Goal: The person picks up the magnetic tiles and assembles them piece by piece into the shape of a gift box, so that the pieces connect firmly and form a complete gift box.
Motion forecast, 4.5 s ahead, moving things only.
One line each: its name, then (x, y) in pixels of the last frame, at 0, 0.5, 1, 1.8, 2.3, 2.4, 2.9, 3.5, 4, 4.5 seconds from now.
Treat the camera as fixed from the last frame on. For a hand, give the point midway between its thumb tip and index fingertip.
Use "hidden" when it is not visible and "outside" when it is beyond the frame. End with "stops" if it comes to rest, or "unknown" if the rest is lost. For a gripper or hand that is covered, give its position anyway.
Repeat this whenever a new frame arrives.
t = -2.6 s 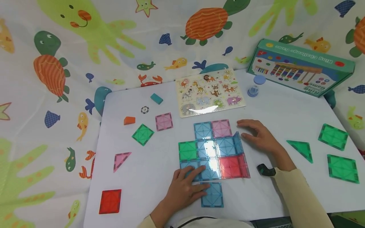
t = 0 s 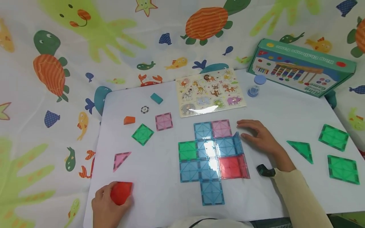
red square magnetic tile: (121, 193) (229, 194) (239, 194) (235, 190) stops
left hand: (122, 191) (226, 199) (238, 200) (201, 159) (190, 144) (191, 139) (195, 131) (194, 131) (182, 145) (177, 149)
right hand: (237, 131) (237, 131) (237, 130) (237, 131) (235, 127) (233, 125) (227, 123) (230, 122) (231, 123) (232, 128)

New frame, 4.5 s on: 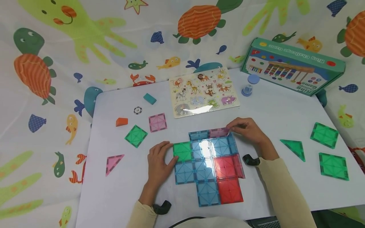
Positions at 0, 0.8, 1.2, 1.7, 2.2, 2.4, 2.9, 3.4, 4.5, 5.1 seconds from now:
blue square magnetic tile: (208, 193) (208, 193) (208, 193) (208, 193) (208, 193) (208, 193) (208, 193) (208, 193) (208, 192) (207, 186)
red square magnetic tile: (230, 191) (230, 191) (230, 191) (230, 191) (230, 191) (230, 191) (230, 191) (230, 191) (230, 188) (230, 183)
green square magnetic tile: (182, 151) (182, 151) (182, 151) (183, 151) (187, 149) (190, 147) stops
blue square magnetic tile: (185, 172) (185, 172) (185, 172) (185, 172) (190, 171) (192, 171) stops
left hand: (172, 151) (166, 161) (170, 164) (173, 163) (181, 159) (188, 158) (189, 172) (189, 171) (191, 172) (191, 177)
right hand: (227, 128) (237, 152) (236, 164) (235, 165) (235, 165) (235, 165) (235, 166) (236, 184) (237, 183) (239, 175)

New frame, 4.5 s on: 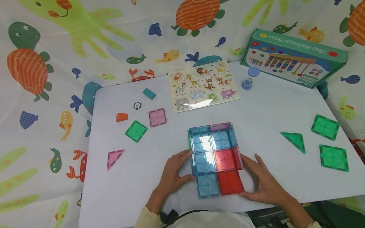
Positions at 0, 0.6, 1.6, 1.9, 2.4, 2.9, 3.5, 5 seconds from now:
blue square magnetic tile: (208, 185) (207, 179) (205, 173) stops
red square magnetic tile: (230, 182) (230, 177) (230, 171) stops
green square magnetic tile: (136, 131) (136, 131) (136, 131) (136, 131) (136, 131) (147, 135) (194, 138) (200, 139)
left hand: (191, 166) (191, 172) (191, 167) (177, 157) (132, 134) (140, 136) (187, 139) (155, 120)
right hand: (238, 176) (239, 169) (235, 165) stops

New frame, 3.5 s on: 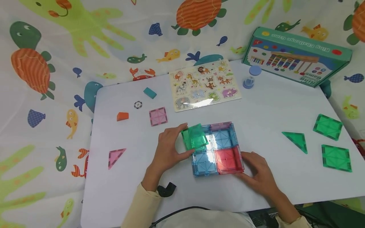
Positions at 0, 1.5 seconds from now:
left hand: (187, 139) (156, 119)

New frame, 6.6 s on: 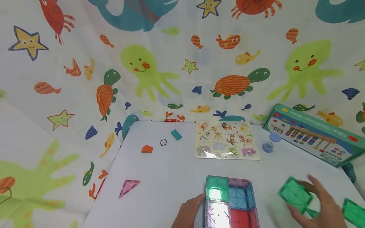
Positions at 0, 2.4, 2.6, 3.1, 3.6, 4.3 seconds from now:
green square magnetic tile: (295, 194) (241, 190) stops
green square magnetic tile: (355, 213) (314, 193) (274, 194) (244, 215) stops
right hand: (298, 189) (310, 192) (274, 194) (239, 213) (241, 220) (244, 221)

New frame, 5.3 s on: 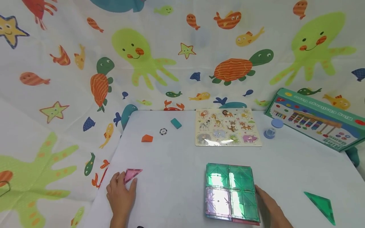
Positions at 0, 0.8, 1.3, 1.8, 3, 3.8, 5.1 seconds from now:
pink triangular magnetic tile: (131, 174) (200, 178) (218, 186) stops
green triangular magnetic tile: (322, 205) (322, 205) (322, 205) (322, 205) (322, 201) (241, 177) hidden
left hand: (126, 176) (191, 179) (211, 186) (212, 186) (205, 205) (205, 204) unknown
right hand: (251, 208) (247, 211) (248, 211) (247, 208) (326, 208) (246, 180) unknown

